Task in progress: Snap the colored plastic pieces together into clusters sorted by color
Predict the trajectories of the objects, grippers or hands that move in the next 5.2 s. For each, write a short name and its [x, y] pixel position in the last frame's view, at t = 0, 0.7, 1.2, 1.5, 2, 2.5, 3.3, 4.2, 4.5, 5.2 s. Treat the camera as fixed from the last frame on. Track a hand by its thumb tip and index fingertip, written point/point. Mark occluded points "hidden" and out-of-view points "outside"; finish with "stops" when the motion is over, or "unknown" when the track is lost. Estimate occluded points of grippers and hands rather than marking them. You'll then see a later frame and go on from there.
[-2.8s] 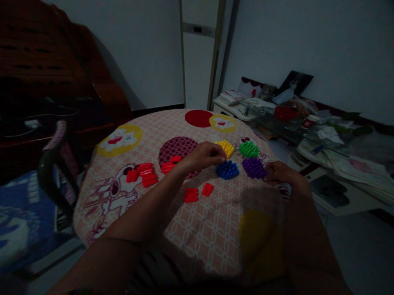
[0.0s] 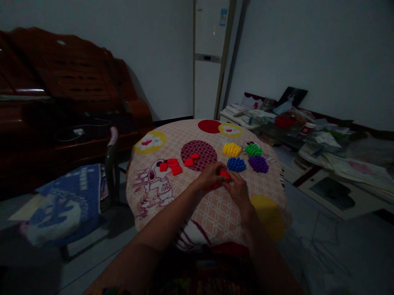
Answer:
red plastic piece: [225, 175] [249, 176] stops
red plastic piece: [206, 184] [206, 184] [202, 178] [233, 177] [240, 179] stops
red plastic piece: [212, 182] [212, 182] [212, 182] [212, 182] [212, 182] [212, 182] [212, 182] hidden hidden [238, 171]
left hand: [224, 179]/[227, 171] [210, 174]/[210, 174] [206, 177]/[203, 174] [231, 175]/[233, 174] [241, 180]/[242, 179] [242, 176]/[237, 177] [225, 174]/[226, 171] [247, 183]/[247, 182] [249, 181]/[248, 176] [237, 172]/[240, 167]
right hand: [224, 181]/[222, 172] [247, 179]/[248, 176] [249, 180]/[249, 179] [248, 180]/[248, 178] [247, 180]/[248, 178] [247, 181]/[248, 179] [250, 182]/[249, 177] stops

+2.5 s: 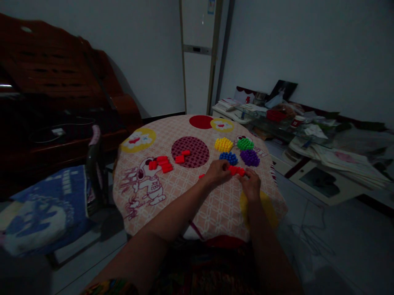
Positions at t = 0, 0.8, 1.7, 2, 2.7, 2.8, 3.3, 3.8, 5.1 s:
red plastic piece: [202, 176] [202, 176] hidden hidden [229, 166] [230, 166] [233, 168] hidden [234, 172]
red plastic piece: [185, 153] [185, 153] [185, 153] [185, 153] [185, 153] [185, 153] [185, 153] [185, 153] [220, 171]
left hand: [233, 171]/[229, 172] [217, 169]/[218, 166] [239, 177]/[238, 177] [240, 175]/[239, 171] [229, 167]/[231, 162] [229, 168]/[232, 164] [231, 169]/[234, 168] unknown

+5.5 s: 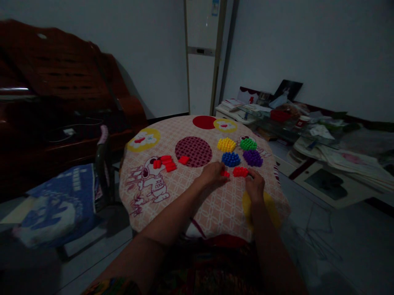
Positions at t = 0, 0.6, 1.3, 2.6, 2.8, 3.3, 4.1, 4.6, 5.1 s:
red plastic piece: [225, 175] [231, 174] [237, 180] [236, 176] [236, 176] [236, 176] [236, 176] hidden hidden
red plastic piece: [183, 160] [183, 160] [183, 160] [183, 160] [186, 160] [191, 161] [199, 161] [232, 170] [237, 173]
red plastic piece: [171, 167] [171, 167] [171, 167] [171, 167] [171, 167] [179, 169] [193, 172] [201, 171] [210, 170]
left hand: [227, 178]/[224, 172] [230, 179]/[233, 172] [238, 182]/[232, 181] [223, 170]/[226, 163] [195, 155]/[196, 150] [184, 158]/[185, 157] [198, 159]/[198, 159] [235, 166]/[232, 166] [241, 169]/[237, 170]
right hand: [248, 178]/[244, 171] [248, 178]/[244, 171] [247, 178]/[244, 171] [248, 178]/[245, 171] [248, 178]/[245, 171] [248, 178]/[245, 172] [247, 177]/[245, 171] [246, 173]/[245, 168] [234, 177]/[235, 171]

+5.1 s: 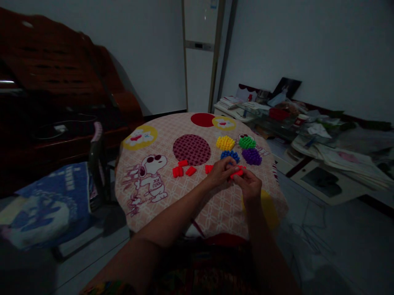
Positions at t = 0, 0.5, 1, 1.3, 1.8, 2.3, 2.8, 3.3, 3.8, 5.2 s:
red plastic piece: [238, 172] [249, 177] [244, 177] [243, 174] hidden hidden hidden hidden hidden hidden
red plastic piece: [209, 169] [209, 169] [209, 169] [209, 169] [209, 169] [214, 170] [228, 184] [241, 179] [240, 178] hidden
red plastic piece: [183, 163] [183, 163] [183, 163] [183, 163] [183, 163] [183, 163] [183, 163] hidden hidden [212, 160]
left hand: [241, 168]/[236, 169] [229, 161]/[230, 160] [228, 163]/[230, 162] [227, 163]/[229, 162] [205, 156]/[209, 152] [213, 172]/[214, 170] [232, 181]/[228, 183] [205, 159]/[204, 160] [206, 159]/[206, 160] [211, 162]/[210, 162]
right hand: [234, 176]/[234, 170] [243, 180]/[249, 177] [245, 181]/[246, 180] [245, 177]/[246, 176] [245, 177]/[248, 175] [244, 176]/[246, 174] [232, 186]/[229, 182] [242, 183]/[242, 183] [242, 181]/[243, 179] [247, 177]/[248, 175]

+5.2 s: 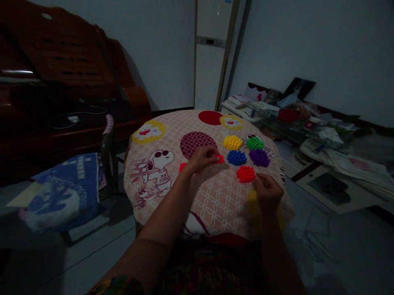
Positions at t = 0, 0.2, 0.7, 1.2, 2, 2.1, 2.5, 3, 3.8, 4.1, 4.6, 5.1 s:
red plastic piece: [220, 159] [240, 181] [247, 187] [243, 182] [241, 179] [240, 179] [240, 180] [240, 180] hidden hidden hidden hidden
red plastic piece: [198, 168] [198, 168] [198, 168] [198, 168] [198, 168] [198, 168] [201, 171] [204, 174] [254, 182] [249, 181] [248, 181] hidden
red plastic piece: [183, 167] [183, 167] [183, 167] [183, 167] [183, 167] [183, 167] [183, 167] [183, 167] [183, 167] [183, 167] [190, 171] [231, 178]
left hand: [218, 161]/[218, 160] [239, 180]/[238, 178] [238, 177]/[239, 175] [241, 183]/[241, 180] [236, 182]/[237, 180] [236, 182]/[237, 180] [213, 162]/[212, 161] [207, 172]/[208, 171] [212, 160]/[210, 161] [190, 163]/[186, 161] [192, 168]/[191, 167] [226, 179]/[224, 174]
right hand: [255, 179]/[255, 176] [245, 183]/[244, 181] [246, 192]/[248, 190] [239, 185]/[243, 187] [239, 182]/[241, 188] [239, 181]/[241, 188] [245, 182]/[246, 189] [244, 183]/[245, 190] [255, 185]/[256, 183] [250, 185]/[250, 183] [255, 183]/[256, 181] [231, 185]/[230, 182]

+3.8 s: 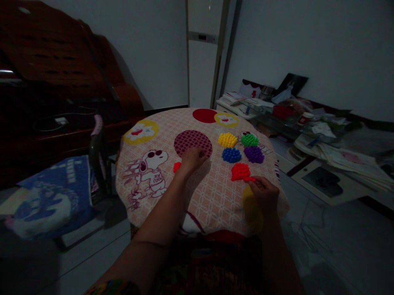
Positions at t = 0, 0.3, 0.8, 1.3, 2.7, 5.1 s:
red plastic piece: [177, 167] [177, 167] [183, 170] [224, 176] [245, 179] hidden
yellow plastic cluster: [227, 140] [227, 140] [227, 140] [227, 140] [227, 140] [217, 136]
green plastic cluster: [249, 140] [249, 140] [249, 140] [249, 140] [249, 140] [219, 147]
purple plastic cluster: [254, 154] [254, 154] [254, 154] [254, 154] [254, 154] [213, 162]
left hand: [206, 159]/[204, 159] [184, 162]/[180, 160] [187, 167]/[186, 166] [220, 177]/[219, 172] [225, 179]/[226, 174] unknown
right hand: [249, 182]/[250, 179] [245, 182]/[245, 180] [249, 180]/[250, 178] [225, 182]/[225, 179] [246, 183]/[246, 176] [222, 149]/[225, 141]

